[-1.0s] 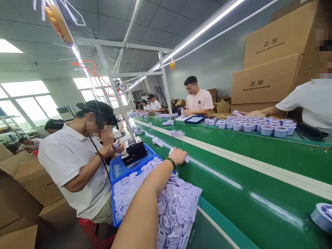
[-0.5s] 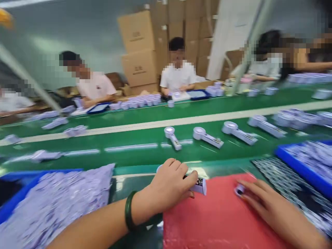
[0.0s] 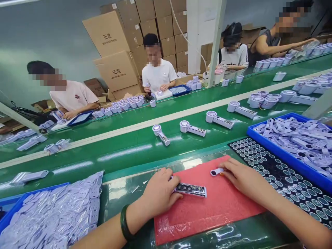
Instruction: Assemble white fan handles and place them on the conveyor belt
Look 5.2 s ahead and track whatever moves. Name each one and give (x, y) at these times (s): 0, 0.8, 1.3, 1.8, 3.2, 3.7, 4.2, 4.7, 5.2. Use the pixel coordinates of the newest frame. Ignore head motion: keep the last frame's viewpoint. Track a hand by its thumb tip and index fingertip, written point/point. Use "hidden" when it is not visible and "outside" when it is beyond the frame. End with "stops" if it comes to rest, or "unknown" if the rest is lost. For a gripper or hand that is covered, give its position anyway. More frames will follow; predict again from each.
white handheld fan body: (182, 187) (183, 191) (187, 199) (190, 195) (163, 137) stops
white handle cover with black dot: (217, 172) (191, 189) (195, 198) (195, 196) (167, 139) stops
white handheld fan body: hidden hidden hidden hidden hidden (70, 160) (178, 182) (176, 187) (179, 191)
white handle cover with black dot: hidden hidden hidden hidden hidden hidden (202, 184) (185, 186) (188, 190)
left hand: (179, 196)/(178, 184) (182, 192)/(184, 188) (182, 205)/(187, 197) (175, 197)/(179, 191) unknown
right hand: (225, 171)/(219, 170) (192, 188)/(192, 193) (191, 198)/(183, 192) (209, 194)/(201, 182) unknown

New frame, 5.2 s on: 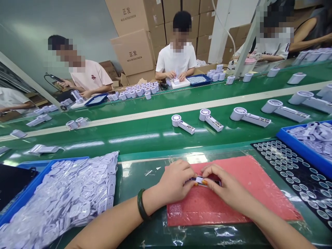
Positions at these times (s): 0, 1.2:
white handheld fan body: (195, 181) (198, 189)
white handle cover with black dot: (204, 181) (205, 189)
left hand: (195, 183)/(197, 181) (197, 194)/(206, 183)
right hand: (206, 179)/(204, 179) (206, 192)/(201, 187)

